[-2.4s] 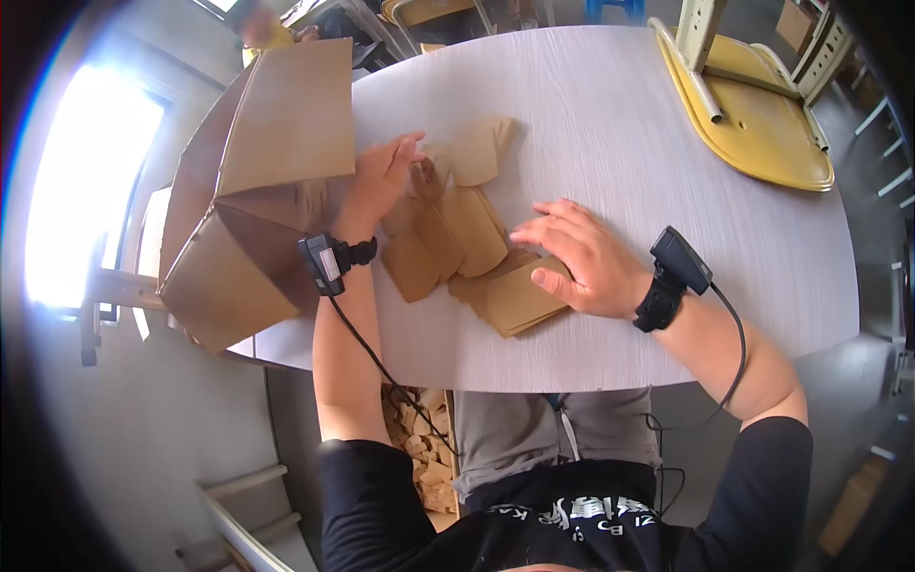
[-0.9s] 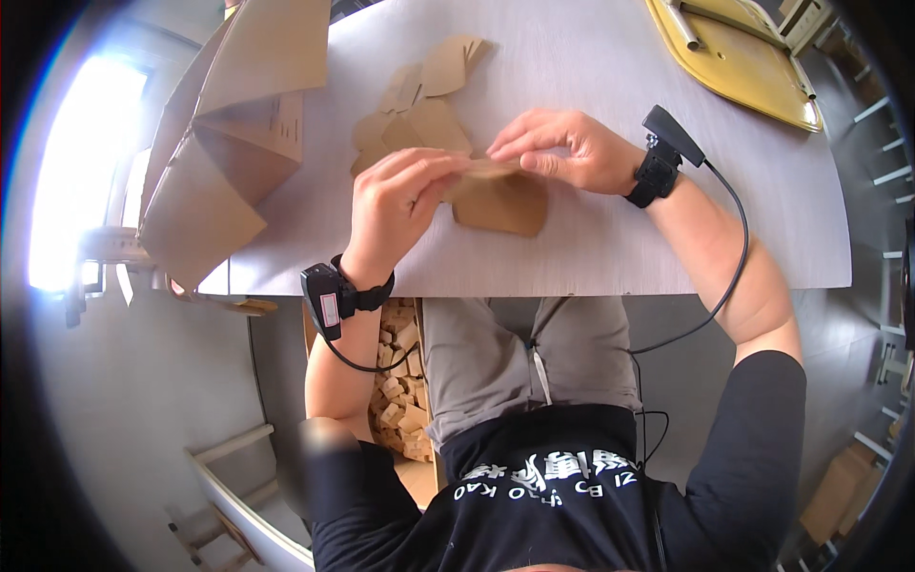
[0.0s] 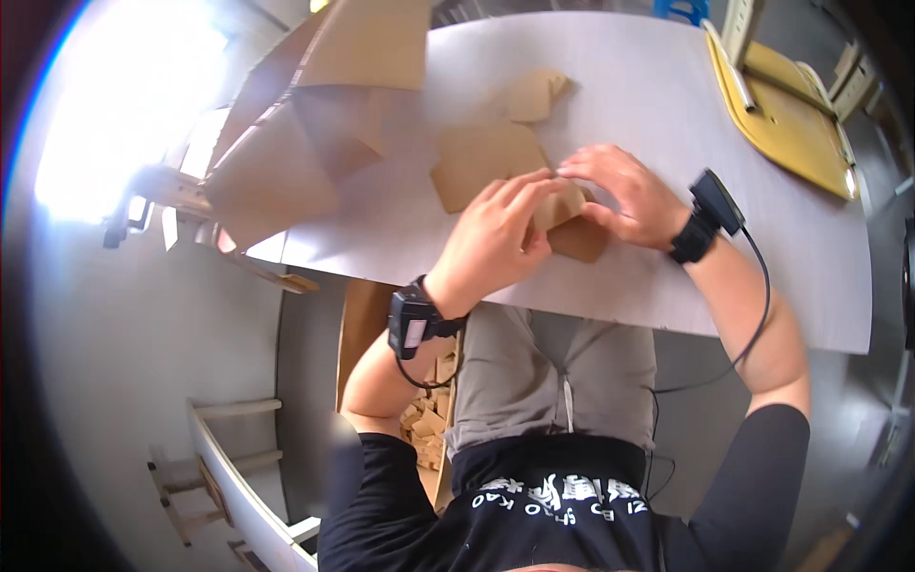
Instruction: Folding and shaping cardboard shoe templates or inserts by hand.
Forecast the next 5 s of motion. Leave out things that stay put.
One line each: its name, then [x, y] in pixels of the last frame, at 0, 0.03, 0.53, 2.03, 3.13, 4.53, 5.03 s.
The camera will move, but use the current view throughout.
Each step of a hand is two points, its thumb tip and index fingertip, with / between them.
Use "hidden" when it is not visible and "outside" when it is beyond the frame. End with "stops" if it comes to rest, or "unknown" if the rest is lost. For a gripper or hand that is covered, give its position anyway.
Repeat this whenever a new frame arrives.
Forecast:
brown cardboard sleeve: [559, 204] [553, 200] [627, 172] [616, 187] [615, 154] [618, 159] [625, 173]
left hand: [537, 228]/[559, 180] [533, 225]/[552, 179] [606, 202]/[620, 144] [618, 225]/[621, 182] [576, 151]/[594, 108] [618, 191]/[624, 145] [630, 198]/[645, 161]
right hand: [579, 205]/[564, 171] [580, 204]/[566, 169] [643, 159]/[639, 156] [622, 176]/[616, 176] [627, 146]/[634, 136] [633, 180]/[641, 151] [638, 173]/[661, 165]

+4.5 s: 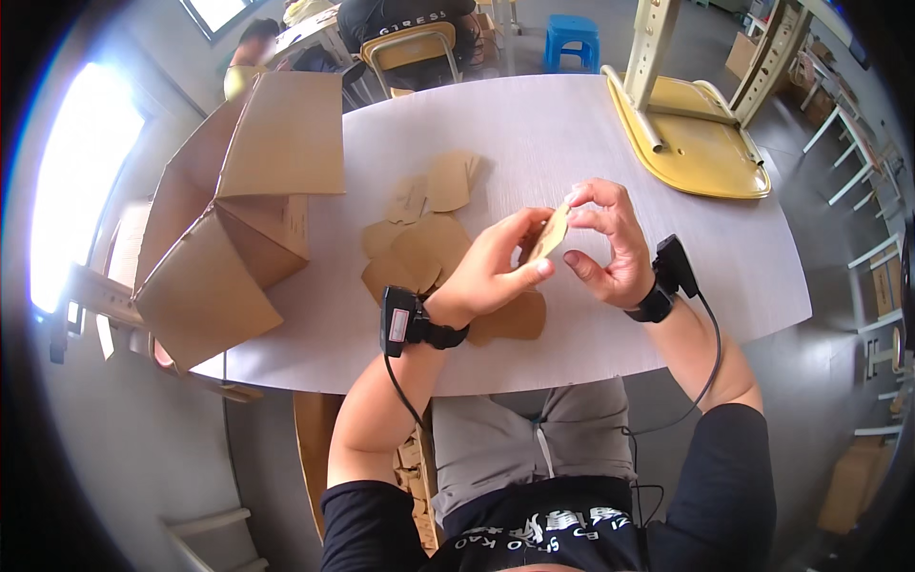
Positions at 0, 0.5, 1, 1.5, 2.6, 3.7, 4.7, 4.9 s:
brown cardboard sleeve: [550, 235] [559, 246] [554, 249] [551, 251] [567, 278] [562, 274] stops
left hand: [556, 266]/[552, 216] [570, 274]/[574, 229] [566, 276]/[565, 232] [561, 291]/[562, 267] [574, 309]/[575, 252] [570, 303]/[575, 244] [569, 311]/[588, 257] [560, 317]/[586, 277]
right hand: [569, 253]/[574, 225] [570, 243]/[593, 234] [565, 260]/[571, 248] [572, 288]/[558, 257] [584, 264]/[526, 228] [567, 268]/[539, 232] [571, 286]/[578, 270] [572, 294]/[578, 277]

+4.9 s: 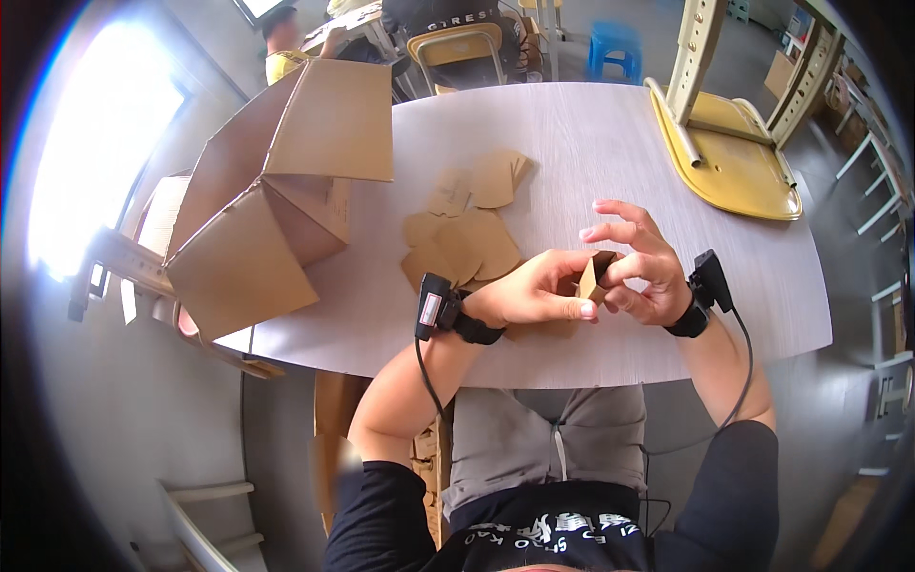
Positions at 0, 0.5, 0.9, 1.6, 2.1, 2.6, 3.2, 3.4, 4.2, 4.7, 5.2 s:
brown cardboard sleeve: [596, 276] [591, 257] [590, 235] hidden hidden [385, 321] hidden hidden hidden hidden hidden
brown cardboard sleeve: [552, 321] [552, 321] [552, 321] [552, 321] [552, 321] [552, 321] [528, 307] [536, 288] [602, 240] [597, 218] [551, 228]
left hand: [593, 319]/[619, 284] [605, 271]/[605, 221] [584, 225]/[590, 219] [569, 221]/[583, 203] [589, 242]/[602, 211] [415, 313]/[407, 269] [384, 431]/[384, 378] [466, 374]/[488, 333] [609, 277]/[631, 211] [610, 247]/[602, 239] [478, 192]/[576, 208]
right hand: [606, 298]/[613, 282] [611, 267]/[600, 249] [607, 213]/[593, 216] [586, 224]/[576, 191] [570, 245]/[567, 234] [572, 284]/[554, 244] [560, 309]/[537, 292] [570, 281]/[557, 270] [629, 227]/[602, 218] [634, 240]/[630, 201] [600, 276]/[599, 219]

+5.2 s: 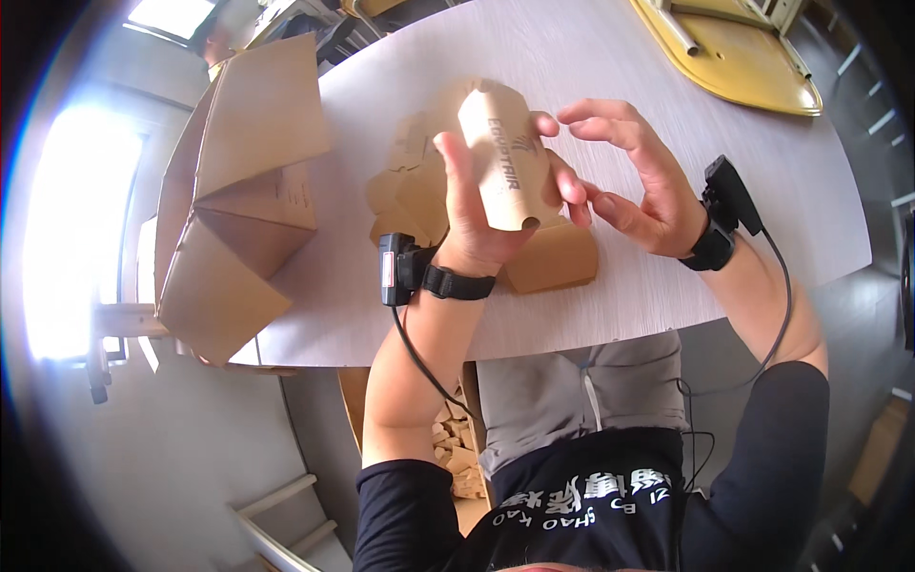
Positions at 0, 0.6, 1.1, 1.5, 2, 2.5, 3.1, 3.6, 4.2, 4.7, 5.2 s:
brown cardboard sleeve: [505, 157] [564, 160] [586, 165] [578, 229] [583, 188] [579, 153] [550, 134] [583, 166] [592, 190] [584, 164] [595, 183]
left hand: [407, 136]/[542, 122] [604, 192]/[572, 160] [578, 155]/[592, 156] [571, 218]/[625, 222] [601, 173]/[617, 162] [612, 174]/[619, 144] [577, 160]/[583, 136] [602, 195]/[597, 172] [615, 223]/[619, 157] [623, 216]/[606, 145] [623, 221]/[597, 143]
right hand: [592, 206]/[575, 130] [600, 205]/[584, 150] [598, 150]/[594, 144] [620, 181]/[613, 184] [670, 119]/[577, 97] [651, 110]/[570, 86] [625, 117]/[557, 95] [642, 130]/[539, 107] [604, 177]/[553, 136] [622, 137]/[546, 103] [590, 171]/[542, 123]

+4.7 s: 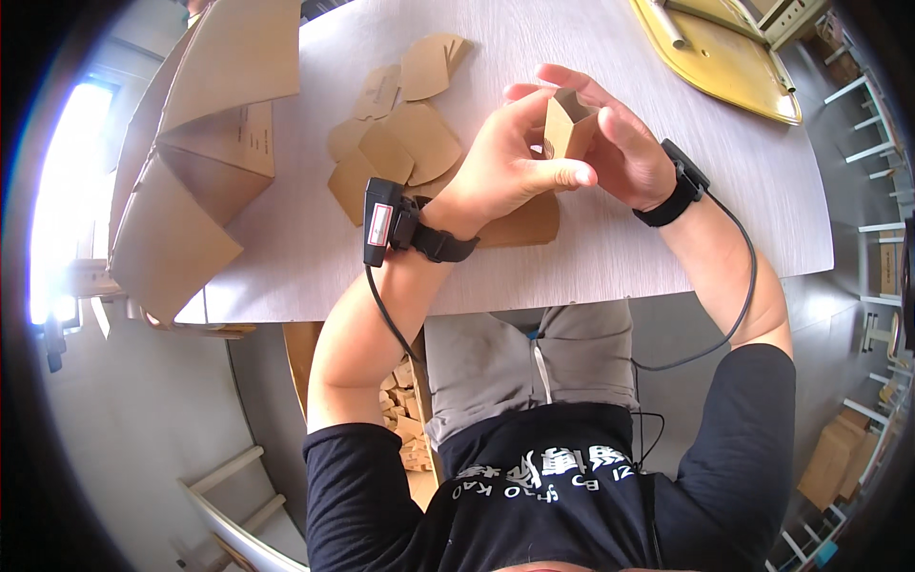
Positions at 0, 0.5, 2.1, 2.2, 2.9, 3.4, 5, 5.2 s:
brown cardboard sleeve: [568, 129] [571, 150] [579, 125] [578, 124] [573, 111] [600, 115] hidden hidden
left hand: [596, 185]/[586, 119] [593, 193]/[577, 116] [573, 169]/[615, 150] [572, 168]/[615, 149] [575, 88]/[576, 83] [591, 104]/[581, 101] unknown
right hand: [608, 108]/[534, 70] [567, 141]/[526, 89] [605, 126]/[608, 122] [608, 121]/[610, 119] [608, 100]/[579, 75] [625, 97]/[599, 86] unknown

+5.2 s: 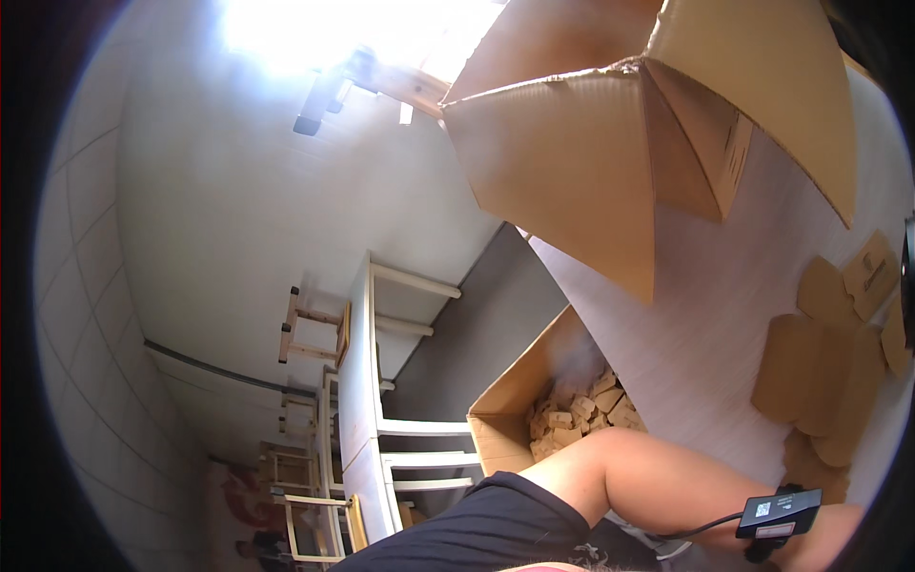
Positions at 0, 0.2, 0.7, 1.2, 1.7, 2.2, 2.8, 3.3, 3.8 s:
brown cardboard sleeve: outside outside outside outside [797, 544] [814, 546] hidden hidden hidden

